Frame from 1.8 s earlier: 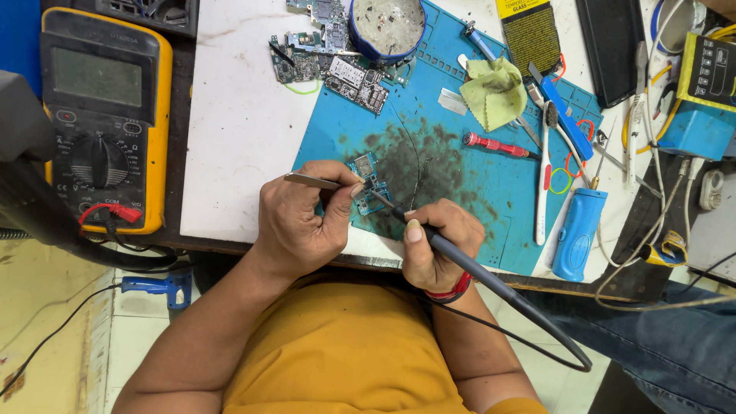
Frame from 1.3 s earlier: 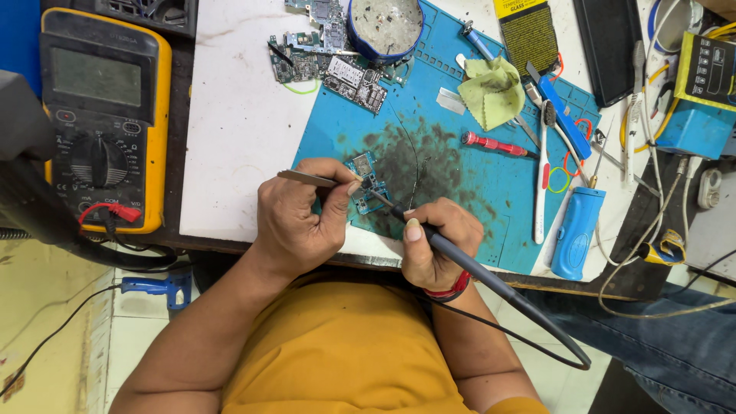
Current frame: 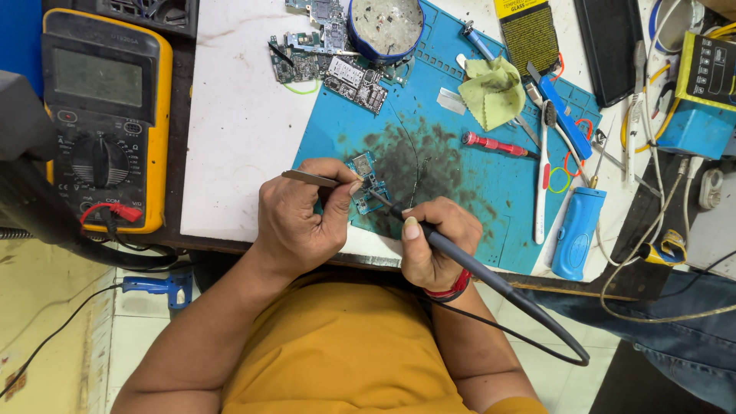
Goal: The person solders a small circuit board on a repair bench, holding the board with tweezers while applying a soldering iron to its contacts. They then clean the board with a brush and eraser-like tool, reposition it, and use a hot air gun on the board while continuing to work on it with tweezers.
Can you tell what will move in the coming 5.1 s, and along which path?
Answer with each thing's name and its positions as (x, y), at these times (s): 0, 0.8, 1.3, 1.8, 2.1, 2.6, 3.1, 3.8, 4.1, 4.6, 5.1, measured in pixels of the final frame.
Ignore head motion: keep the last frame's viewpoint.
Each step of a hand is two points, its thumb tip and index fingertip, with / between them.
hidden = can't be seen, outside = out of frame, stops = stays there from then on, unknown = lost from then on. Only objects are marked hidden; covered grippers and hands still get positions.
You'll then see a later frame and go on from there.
right hand: (409, 217)/(417, 216) (410, 218)/(417, 218) (409, 219)/(417, 217) (408, 219)/(416, 217) (408, 218)/(416, 219) (406, 219)/(414, 219) (424, 215)/(424, 215) (417, 211)/(419, 211) stops

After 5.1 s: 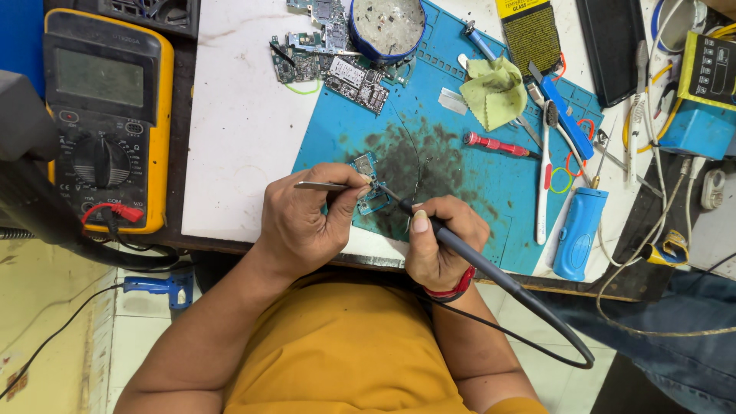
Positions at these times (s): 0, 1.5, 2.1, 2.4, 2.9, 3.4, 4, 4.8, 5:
small blue circuit board: (369, 184) (380, 194) (379, 185) stops
dark gray soldering iron: (474, 258) (452, 252) (483, 263) stops
right hand: (421, 211)/(424, 211) (419, 215)/(442, 195) (428, 218)/(432, 218) (425, 219)/(431, 220) (422, 220)/(429, 221) (422, 216)/(428, 220) (422, 219)/(428, 222) (426, 214)/(430, 215) (427, 214)/(430, 216)

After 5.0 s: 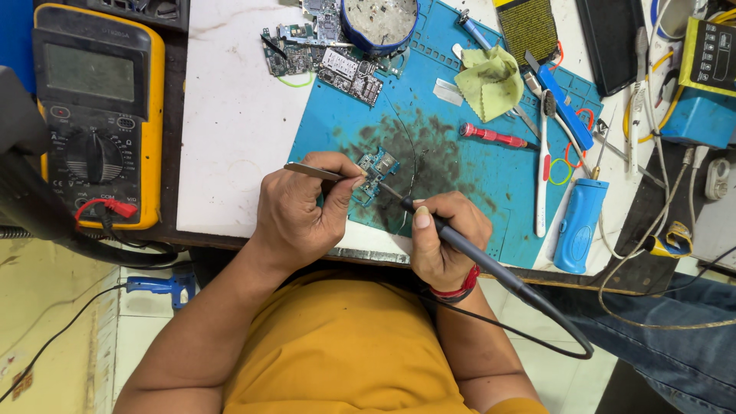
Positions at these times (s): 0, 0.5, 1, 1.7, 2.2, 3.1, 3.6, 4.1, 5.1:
small blue circuit board: (373, 176) (373, 176) (373, 177) (373, 177) (374, 177) (374, 184) (363, 198) (362, 185) (363, 180)
dark gray soldering iron: (477, 255) (476, 256) (473, 255) (472, 256) (473, 257) (428, 239) (435, 231) (470, 252) (463, 249)
flat metal tweezers: (327, 175) (327, 175) (326, 174) (325, 173) (327, 173) (309, 176) (293, 180) (320, 166) (323, 165)
left hand: (361, 178)/(348, 172) (362, 179)/(347, 173) (362, 178)/(347, 172) (362, 177)/(347, 171) (362, 177)/(347, 171) (349, 177)/(338, 168) (338, 179)/(327, 164) (356, 166)/(349, 161) (360, 165)/(349, 158)
right hand: (422, 208)/(426, 209) (421, 208)/(427, 209) (422, 208)/(426, 207) (420, 207)/(424, 208) (422, 206)/(425, 207) (397, 202)/(418, 178) (406, 204)/(442, 166) (417, 203)/(422, 202) (412, 202)/(417, 202)

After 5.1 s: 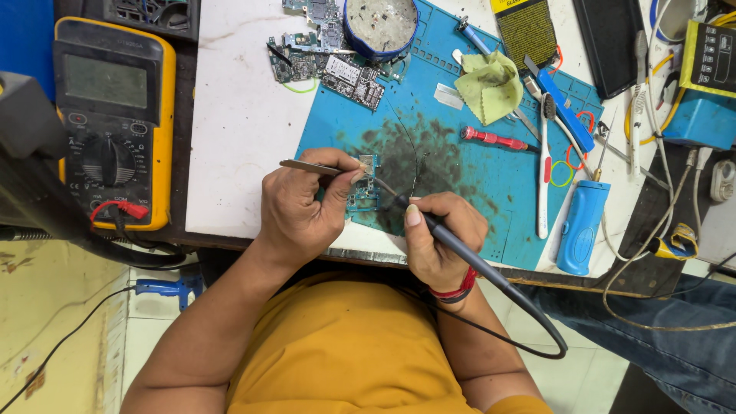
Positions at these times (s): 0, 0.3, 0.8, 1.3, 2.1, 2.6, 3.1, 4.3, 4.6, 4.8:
dark gray soldering iron: (463, 252) (462, 252) (465, 256) (451, 245) (465, 266) (461, 264) (468, 269) (457, 248) (481, 262) (478, 260)
right hand: (412, 205)/(418, 206) (409, 205)/(417, 206) (411, 210)/(418, 210) (409, 209)/(427, 193) (409, 212)/(415, 209) (406, 212)/(414, 213) (414, 216)/(422, 222) (419, 215)/(437, 202) (420, 218)/(427, 213) (416, 215)/(424, 214)

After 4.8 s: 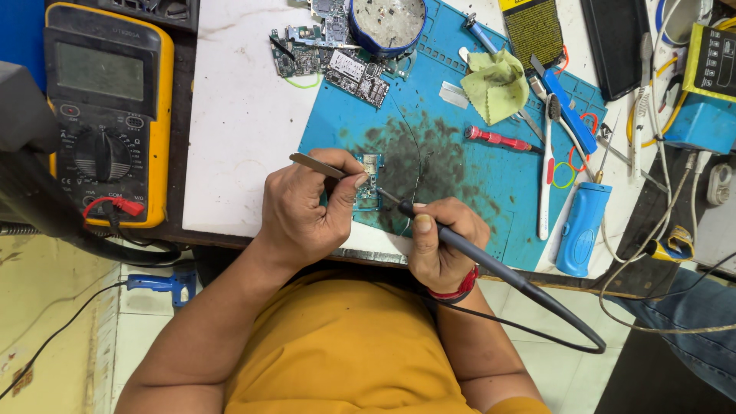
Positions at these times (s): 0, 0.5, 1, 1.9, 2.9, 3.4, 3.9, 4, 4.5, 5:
small blue circuit board: (367, 183) (367, 183) (366, 183) (366, 183) (366, 190) (366, 190) (366, 190) (366, 190) (366, 190) (399, 181)
dark gray soldering iron: (481, 258) (479, 257) (479, 257) (478, 257) (514, 244) (334, 158) (68, 32) stops
flat metal tweezers: (329, 170) (329, 171) (329, 171) (330, 170) (257, 223) (216, 329) (249, 327) (248, 314) (332, 169) (314, 151)
left hand: (364, 173)/(352, 170) (364, 174)/(351, 171) (365, 173)/(351, 170) (363, 171)/(352, 169) (298, 222)/(287, 210) (244, 323)/(236, 314) (280, 326)/(276, 320) (279, 314)/(279, 304) (336, 190)/(327, 164) (394, 207)/(396, 150)
right hand: (420, 212)/(428, 211) (419, 210)/(426, 209) (418, 211)/(426, 210) (417, 210)/(427, 211) (416, 187)/(423, 186) unknown

